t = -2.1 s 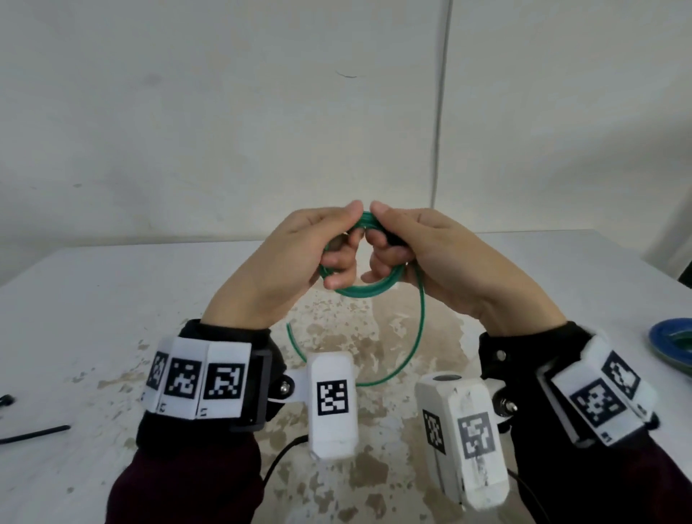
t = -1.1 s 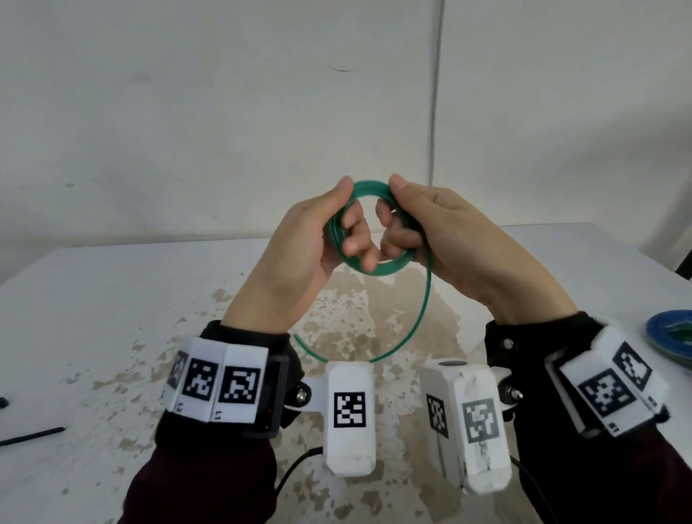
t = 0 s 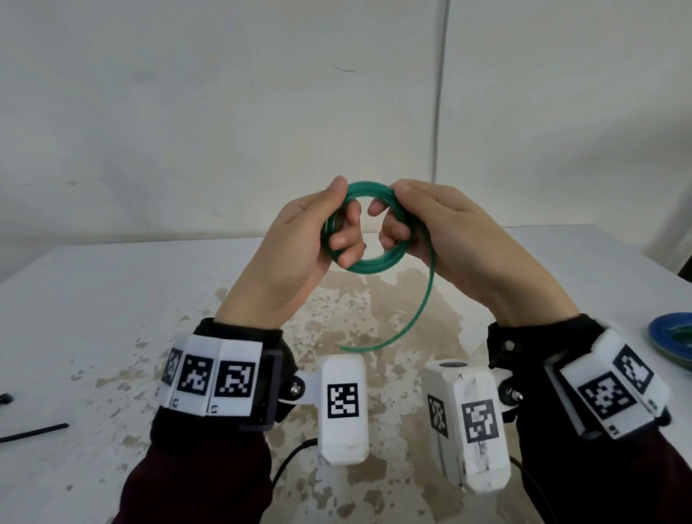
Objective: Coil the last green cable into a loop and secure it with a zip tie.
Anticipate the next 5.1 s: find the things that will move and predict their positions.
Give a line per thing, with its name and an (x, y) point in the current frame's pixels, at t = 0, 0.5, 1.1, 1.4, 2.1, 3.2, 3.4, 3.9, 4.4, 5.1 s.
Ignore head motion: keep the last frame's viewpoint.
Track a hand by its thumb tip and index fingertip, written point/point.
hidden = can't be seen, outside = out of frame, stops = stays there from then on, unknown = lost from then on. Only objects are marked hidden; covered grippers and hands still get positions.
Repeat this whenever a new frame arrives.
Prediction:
green cable: (368, 228) (363, 210) (384, 275) (358, 221) (370, 268) (128, 336) (80, 373) (60, 392) (113, 336) (336, 265)
black zip tie: (24, 434) (24, 434) (24, 434) (24, 434) (24, 434) (24, 434) (24, 434) (15, 429) (130, 267) (284, 230)
left hand: (342, 182)/(357, 226) (317, 168)/(349, 200) (367, 218)/(368, 257) (322, 177)/(336, 214) (364, 213)/(365, 236) (61, 307)/(61, 319) outside outside (114, 282)/(112, 277) (277, 194)/(279, 192)
right hand: (398, 185)/(374, 217) (397, 177)/(355, 199) (378, 213)/(384, 254) (387, 184)/(357, 210) (374, 213)/(366, 255) (161, 274)/(142, 326) (112, 303)/(83, 356) (107, 339)/(47, 371) (142, 278)/(120, 306) (344, 210)/(341, 235)

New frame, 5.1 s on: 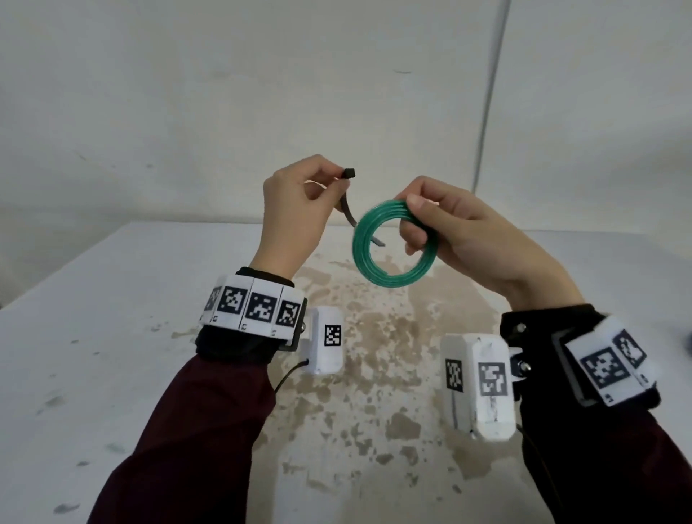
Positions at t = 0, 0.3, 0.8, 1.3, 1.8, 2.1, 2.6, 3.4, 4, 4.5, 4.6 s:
green cable: (395, 244) (411, 243) (403, 245) (384, 238) (387, 241) (388, 243) (380, 254) (400, 266) (412, 267) (415, 264) (427, 247)
black zip tie: (348, 213) (420, 223) (413, 219) (409, 226) (412, 225) (414, 226) (415, 235) (437, 199) (455, 191) (455, 185) (464, 178)
left hand: (342, 182)/(345, 180) (401, 194)/(403, 197) (402, 199)/(406, 209) (385, 190)/(384, 201) (400, 190)/(405, 195) (402, 194)/(408, 200) (412, 212)/(419, 222) (418, 212)/(431, 232) (426, 213)/(435, 238) (455, 219)/(458, 246) (463, 214)/(454, 244)
right hand: (406, 197)/(402, 219) (422, 201)/(413, 216) (415, 207)/(413, 215) (424, 186)/(408, 223) (413, 202)/(423, 241) (413, 204)/(425, 242) (418, 200)/(415, 211) (426, 204)/(429, 215) (438, 194)/(446, 205) (443, 185)/(444, 204) (450, 176)/(452, 195)

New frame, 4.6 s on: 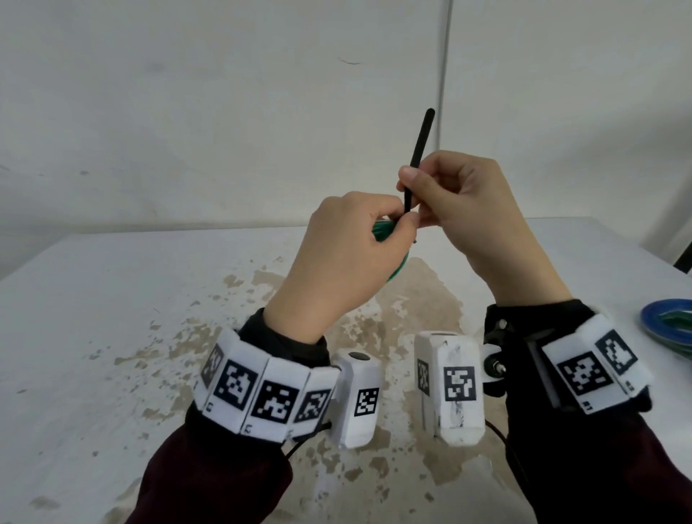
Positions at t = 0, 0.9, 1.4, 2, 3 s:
green cable: (381, 246) (364, 258) (369, 256) (374, 261) outside
black zip tie: (413, 171) (403, 163) (400, 154) (400, 180) outside
left hand: (414, 209)/(408, 242) (376, 194)/(387, 200) (384, 185)/(407, 207) (395, 189)/(413, 212) (577, 306)/(592, 312)
right hand: (400, 169)/(402, 190) (389, 172)/(390, 187) (385, 170)/(393, 183) (402, 180)/(400, 209) outside

